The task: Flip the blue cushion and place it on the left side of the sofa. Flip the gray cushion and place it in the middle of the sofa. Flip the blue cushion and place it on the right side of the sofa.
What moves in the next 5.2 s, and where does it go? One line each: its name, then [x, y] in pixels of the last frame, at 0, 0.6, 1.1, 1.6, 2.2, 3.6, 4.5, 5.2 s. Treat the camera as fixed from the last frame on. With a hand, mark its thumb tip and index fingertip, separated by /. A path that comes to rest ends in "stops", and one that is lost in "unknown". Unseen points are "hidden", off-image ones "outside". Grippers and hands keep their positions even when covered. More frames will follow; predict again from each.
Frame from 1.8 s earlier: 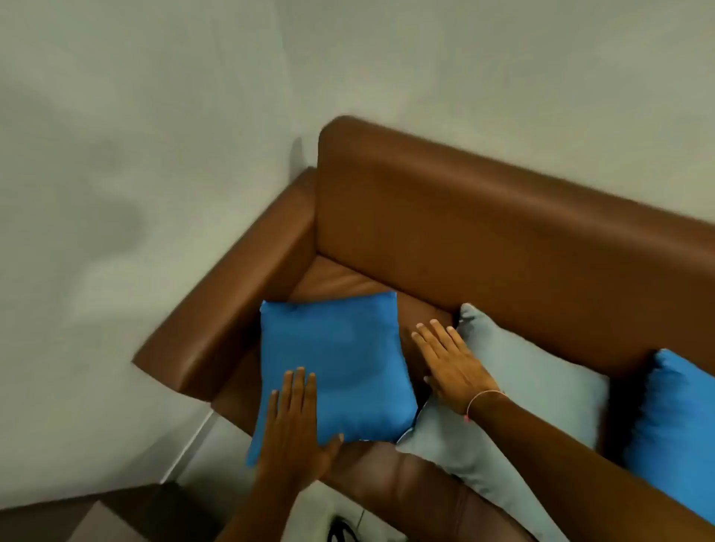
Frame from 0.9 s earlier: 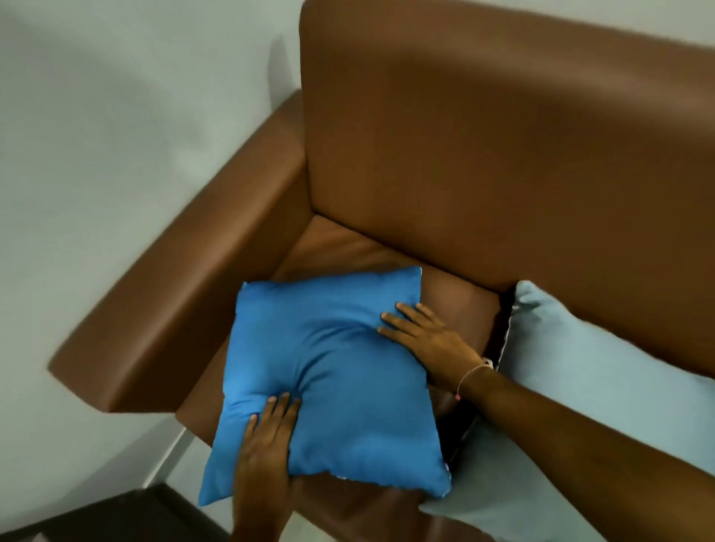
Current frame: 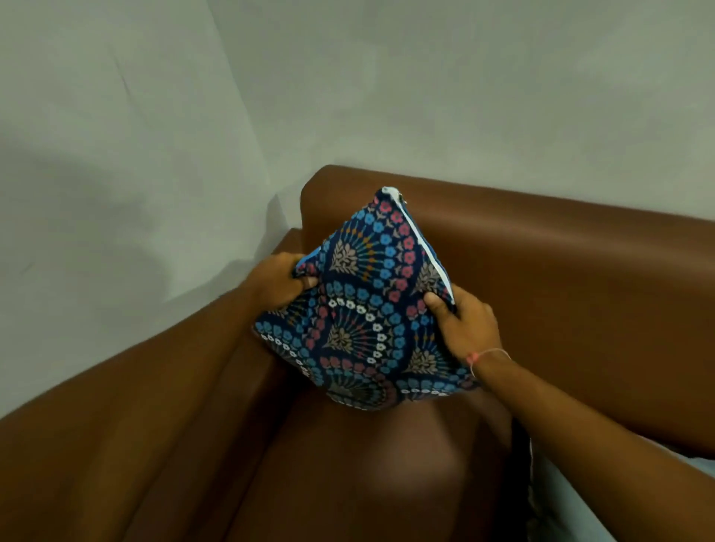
gray cushion with cream floral side: [598, 503] [598, 503] [598, 503] outside outside [671, 415] [680, 416] [680, 416]
left hand: [313, 279]/[315, 269] [299, 284]/[291, 253] outside/[544, 501] outside outside [634, 367]/[637, 327] outside outside
right hand: [426, 292]/[426, 289] [440, 292]/[465, 286] [671, 448]/[673, 423] outside outside outside outside outside

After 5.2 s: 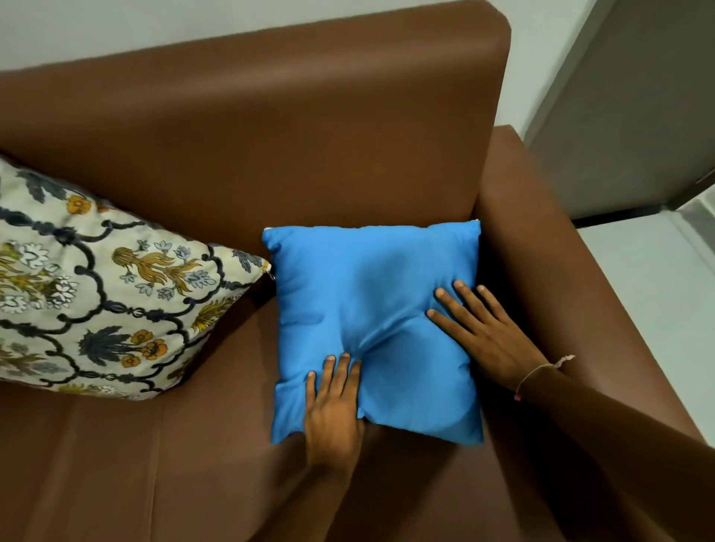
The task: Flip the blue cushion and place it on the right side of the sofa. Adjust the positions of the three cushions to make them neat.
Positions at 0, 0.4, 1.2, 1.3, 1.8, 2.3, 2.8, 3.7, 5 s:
gray cushion with cream floral side: [73, 291] [73, 291] [73, 291] [73, 291] [73, 291] [73, 291] [73, 291] [73, 291] [25, 273]
blue cushion with navy fan pattern: [378, 326] [380, 378] [367, 248] [366, 248] [370, 251] [416, 248] stops
left hand: [360, 426]/[357, 371] [290, 425]/[321, 376] [271, 194]/[271, 209] [270, 193]/[267, 211] [219, 179]/[208, 160] outside outside outside outside
right hand: [466, 336]/[432, 305] [459, 390]/[439, 325] [399, 152]/[414, 156] [399, 151]/[416, 156] [412, 110]/[441, 98] outside outside outside [63, 301]/[128, 207]

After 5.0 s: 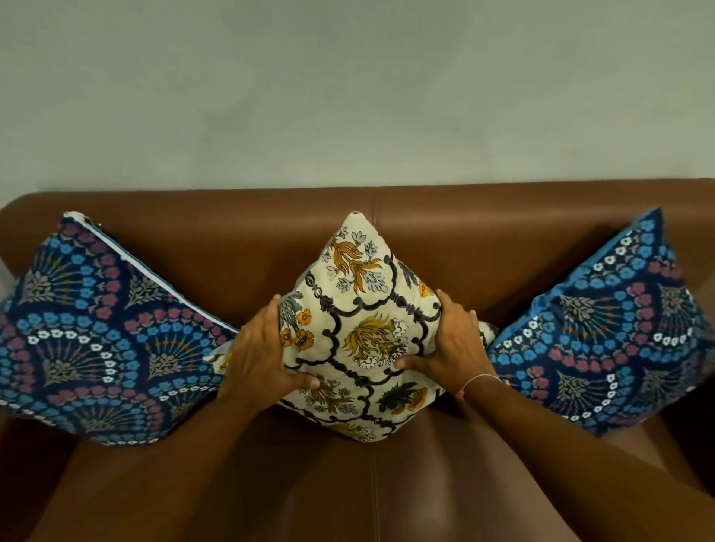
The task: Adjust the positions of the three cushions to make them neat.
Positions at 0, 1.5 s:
gray cushion with cream floral side: [360, 333] [395, 335]
blue cushion with navy fan pattern: [609, 341] [534, 325]
left hand: [327, 381]/[274, 298] [592, 374]/[538, 290]
right hand: [393, 362]/[435, 291] [660, 358]/[691, 284]

